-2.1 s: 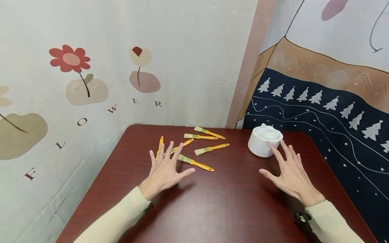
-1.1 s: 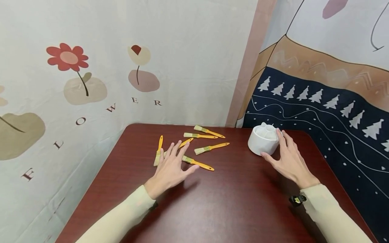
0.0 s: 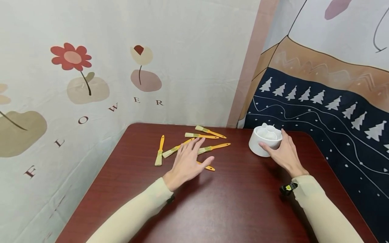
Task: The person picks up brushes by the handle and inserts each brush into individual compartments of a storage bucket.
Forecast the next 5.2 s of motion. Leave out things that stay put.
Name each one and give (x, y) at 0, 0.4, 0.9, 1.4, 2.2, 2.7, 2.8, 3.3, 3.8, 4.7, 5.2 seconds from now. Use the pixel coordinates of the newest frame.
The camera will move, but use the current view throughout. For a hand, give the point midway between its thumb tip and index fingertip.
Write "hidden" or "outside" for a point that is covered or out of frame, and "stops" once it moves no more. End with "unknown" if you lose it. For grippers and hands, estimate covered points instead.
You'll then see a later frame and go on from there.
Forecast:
white round compartment bucket: (265, 141) (266, 141) (264, 141) (260, 145) (252, 153) (249, 156) stops
left hand: (204, 148) (209, 147) (215, 147) (222, 146) (234, 146) (234, 150) (234, 151) (233, 151) (226, 150) (189, 161) (187, 163)
right hand: (268, 136) (268, 134) (267, 135) (262, 138) (254, 147) (250, 150) (249, 150) (249, 149) (248, 149) (251, 152) (252, 152)

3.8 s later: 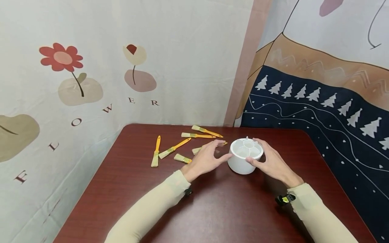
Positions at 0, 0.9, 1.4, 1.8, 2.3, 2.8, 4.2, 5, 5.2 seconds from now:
yellow-handled paintbrush: (187, 161) (194, 163) (194, 163) (194, 163) (194, 162) (195, 159) (199, 147) (211, 142) (214, 140)
left hand: (223, 150) (186, 162) (184, 164) (182, 163) (182, 162) (184, 161) (192, 147) (204, 140) (207, 138)

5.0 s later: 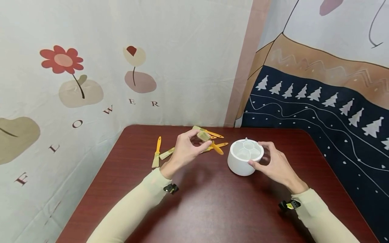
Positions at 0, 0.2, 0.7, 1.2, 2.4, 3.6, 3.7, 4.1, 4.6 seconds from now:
yellow-handled paintbrush: (211, 143) (214, 141) (224, 138) (229, 143) (232, 147) (231, 144) stops
left hand: (205, 141) (208, 139) (217, 135) (224, 139) (229, 146) (203, 150) (200, 150) stops

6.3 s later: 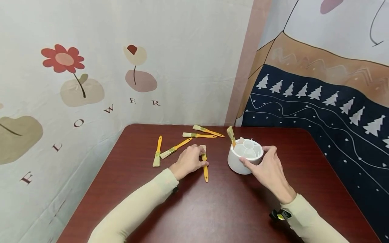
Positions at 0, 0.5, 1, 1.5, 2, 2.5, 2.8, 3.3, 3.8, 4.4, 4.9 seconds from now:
yellow-handled paintbrush: (205, 163) (201, 162) (201, 161) (201, 161) (203, 160) (205, 159) (205, 159) (205, 156) (203, 152) (204, 145) (212, 142)
left hand: (201, 160) (200, 161) (199, 160) (201, 158) (202, 159) (202, 158) (202, 158) (200, 156) (200, 152) (201, 143) (207, 141)

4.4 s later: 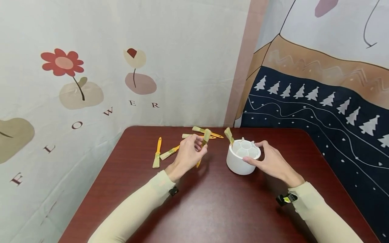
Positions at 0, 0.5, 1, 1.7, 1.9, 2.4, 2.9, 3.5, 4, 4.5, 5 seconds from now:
yellow-handled paintbrush: (203, 146) (211, 143) (216, 137) (223, 135) (227, 141) (230, 145) stops
left hand: (200, 144) (205, 142) (211, 136) (218, 135) (219, 138) (224, 142) (226, 145) (224, 147) (218, 147) (205, 147) (188, 147)

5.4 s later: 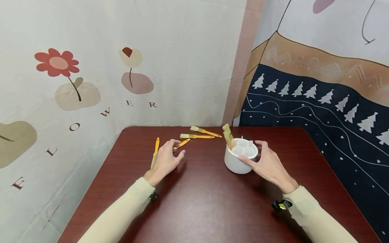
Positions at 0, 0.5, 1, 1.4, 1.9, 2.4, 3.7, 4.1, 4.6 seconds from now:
left hand: (177, 148) (168, 147) (166, 150) (166, 152) (168, 152) (172, 152) (171, 153) (173, 152) (176, 150)

